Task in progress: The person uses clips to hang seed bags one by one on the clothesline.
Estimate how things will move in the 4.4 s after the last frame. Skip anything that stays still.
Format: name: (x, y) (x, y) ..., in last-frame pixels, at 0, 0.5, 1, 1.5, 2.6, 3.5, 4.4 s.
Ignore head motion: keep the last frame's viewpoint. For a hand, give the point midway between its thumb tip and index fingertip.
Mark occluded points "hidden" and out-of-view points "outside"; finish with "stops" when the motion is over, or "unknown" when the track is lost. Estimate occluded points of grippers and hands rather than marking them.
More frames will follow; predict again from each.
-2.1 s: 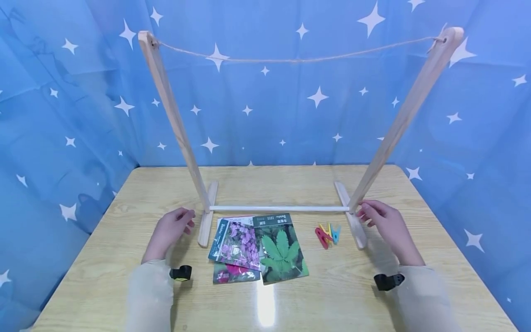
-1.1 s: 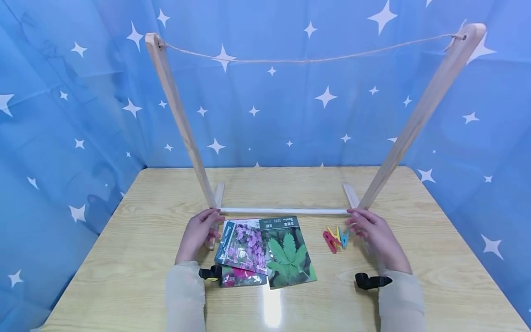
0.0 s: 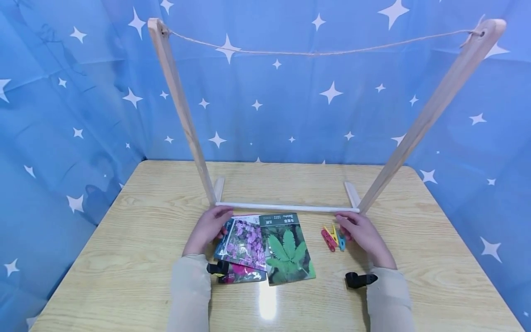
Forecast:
green leaf seed bag: (286, 248) (286, 248) (286, 248) (286, 248) (293, 251) (285, 244) (284, 235)
purple flower seed bag: (245, 244) (245, 244) (245, 244) (254, 252) (260, 254) (255, 256) (252, 255)
blue clip: (341, 242) (341, 242) (341, 242) (336, 244) (334, 245) (329, 238) (330, 232)
left hand: (239, 211) (247, 215) (261, 214) (268, 218) (266, 229) (258, 223) (258, 213)
right hand: (343, 216) (341, 219) (341, 223) (337, 230) (339, 234) (343, 232) (344, 230)

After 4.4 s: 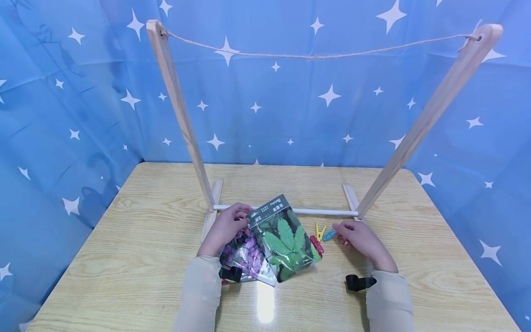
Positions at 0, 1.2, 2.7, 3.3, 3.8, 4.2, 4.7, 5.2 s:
green leaf seed bag: (283, 237) (279, 238) (271, 217) (272, 207) (270, 200) (270, 192) (260, 180) (258, 168)
blue clip: (329, 234) (330, 235) (330, 235) (331, 234) (338, 219) (335, 213) (333, 205) (336, 196)
left hand: (257, 215) (254, 222) (247, 202) (246, 202) (245, 205) (245, 203) (240, 197) (242, 187)
right hand: (343, 232) (341, 229) (341, 228) (343, 227) (351, 217) (351, 214) (348, 209) (353, 201)

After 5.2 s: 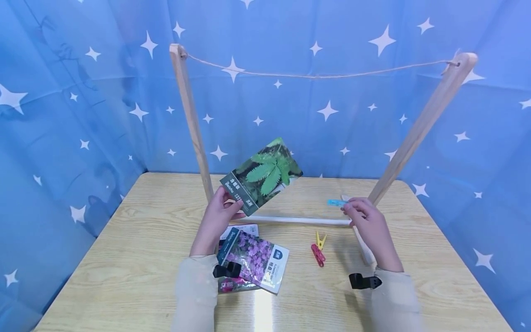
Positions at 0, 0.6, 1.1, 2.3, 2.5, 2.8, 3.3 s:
green leaf seed bag: (262, 176) (260, 166) (254, 153) (245, 134) (242, 130) stops
blue clip: (336, 203) (339, 188) (339, 173) (331, 134) (331, 126) (324, 116) (313, 107)
left hand: (247, 194) (246, 187) (242, 180) (236, 167) stops
right hand: (352, 208) (355, 191) (353, 172) (344, 132) (343, 125) (335, 115) (325, 103)

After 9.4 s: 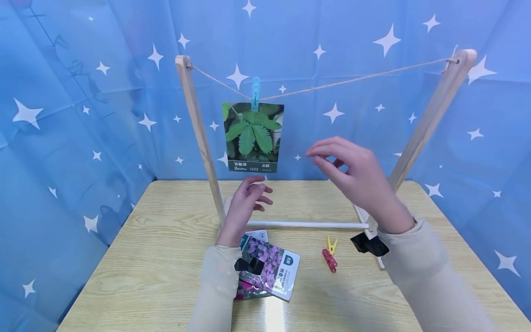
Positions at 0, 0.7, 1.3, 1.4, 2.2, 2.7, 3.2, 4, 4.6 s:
left hand: (271, 182) (301, 214) (299, 227) (301, 228) (285, 232) (270, 229) (254, 226) (252, 229) (254, 232)
right hand: (317, 161) (321, 200) (335, 214) (334, 214) (338, 215) (337, 223) (338, 229) (337, 234) (340, 240)

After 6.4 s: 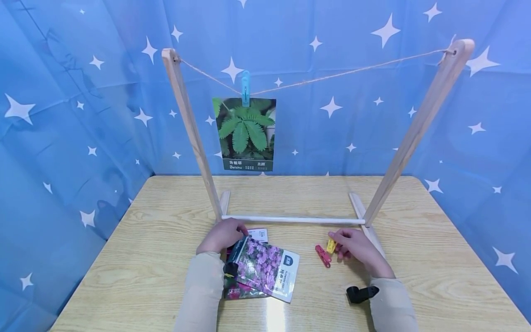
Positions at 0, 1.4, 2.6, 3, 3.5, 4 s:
purple flower seed bag: (265, 268) (263, 268) (264, 259) (265, 256) (270, 248) (271, 248)
left hand: (251, 234) (251, 236) (250, 234) (251, 231) (255, 226) (256, 224)

